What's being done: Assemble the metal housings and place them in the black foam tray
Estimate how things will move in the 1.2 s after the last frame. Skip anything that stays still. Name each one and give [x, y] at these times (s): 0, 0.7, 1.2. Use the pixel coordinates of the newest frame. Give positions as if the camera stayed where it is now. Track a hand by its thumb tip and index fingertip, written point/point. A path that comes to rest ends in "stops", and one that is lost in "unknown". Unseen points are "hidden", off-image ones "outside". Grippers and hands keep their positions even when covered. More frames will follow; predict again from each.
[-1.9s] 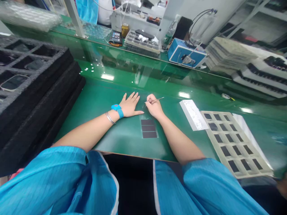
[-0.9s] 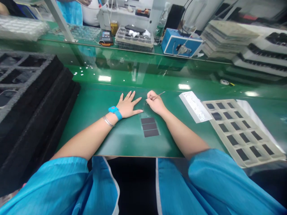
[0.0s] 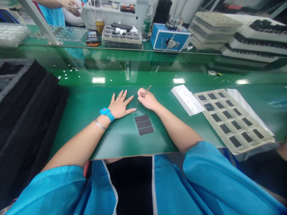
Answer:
metal tweezers: [146, 92] [166, 85] [150, 100]
right hand: [139, 99]/[139, 98] [160, 85]/[160, 83] [152, 90]/[146, 91]

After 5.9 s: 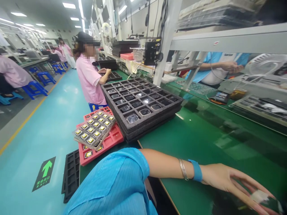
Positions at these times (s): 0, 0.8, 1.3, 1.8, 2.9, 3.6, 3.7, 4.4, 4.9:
metal housing with yellow-edged battery: [260, 198] [262, 202] [260, 201] [260, 201] [267, 209] [264, 198] [264, 198] outside [258, 214]
left hand: [265, 210]/[273, 199] outside/[271, 201] outside/[267, 199] outside/[264, 198] outside/[271, 201] [273, 214]/[268, 192] [274, 213]/[267, 192] outside outside/[271, 214]

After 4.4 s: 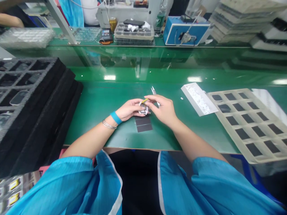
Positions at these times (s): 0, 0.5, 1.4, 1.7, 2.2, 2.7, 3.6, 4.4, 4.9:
metal housing with yellow-edged battery: [143, 109] [142, 107] [141, 106] [141, 106] [137, 102] [138, 103] [138, 103] [138, 104] [140, 106]
left hand: [146, 109]/[147, 103] [147, 108]/[146, 101] [145, 106]/[144, 101] [145, 106]/[143, 100] [139, 101]/[139, 98] [142, 102]/[142, 99] [141, 100]/[142, 100] [143, 102]/[143, 102] [144, 104]/[145, 101]
right hand: [146, 102]/[143, 99] [144, 105]/[146, 96] [143, 104]/[145, 98] [143, 103]/[144, 97] [143, 108]/[140, 104] [144, 109]/[142, 109] [142, 107]/[143, 110] [145, 105]/[147, 104] [142, 106]/[148, 102]

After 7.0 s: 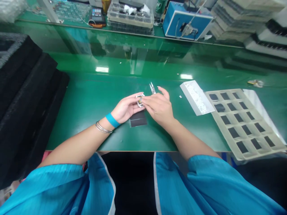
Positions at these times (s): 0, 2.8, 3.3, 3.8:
metal housing with yellow-edged battery: [141, 100] [137, 105] [129, 92] [115, 88]
right hand: [141, 103]/[139, 104] [139, 105]/[138, 92] [147, 92]/[147, 88] [155, 97]/[151, 95]

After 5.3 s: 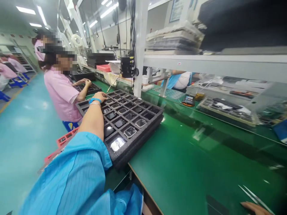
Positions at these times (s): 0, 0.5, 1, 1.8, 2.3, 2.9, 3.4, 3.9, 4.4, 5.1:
metal housing with yellow-edged battery: hidden hidden hidden hidden outside [219, 179] [221, 182] [216, 179] [218, 180] [219, 181]

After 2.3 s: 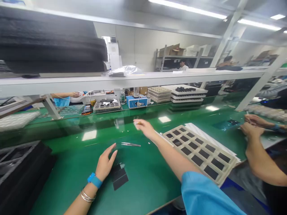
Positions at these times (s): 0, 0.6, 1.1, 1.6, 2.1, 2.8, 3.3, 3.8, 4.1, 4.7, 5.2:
metal housing with yellow-edged battery: [136, 123] [110, 154] [112, 155] [109, 155] [109, 156] [108, 156] [111, 153] [112, 153] [116, 153] [119, 148] [116, 152]
left hand: [116, 150]/[116, 143] [108, 154]/[112, 149] [113, 160]/[112, 149] [114, 159]/[110, 151] [115, 159]/[110, 150] [116, 159]/[110, 152] [112, 156]/[111, 148] [108, 155]/[108, 148] [110, 160]/[110, 150] [110, 158]/[110, 150] [109, 157]/[110, 150]
right hand: [137, 125]/[133, 122] [116, 154]/[115, 153] [112, 160]/[111, 159] [113, 160]/[112, 158] [112, 160]/[112, 157] [112, 158]/[112, 157] [123, 147]/[122, 148] [137, 135]/[136, 134] [115, 157]/[115, 157] [110, 163]/[114, 155] [116, 158]/[116, 155]

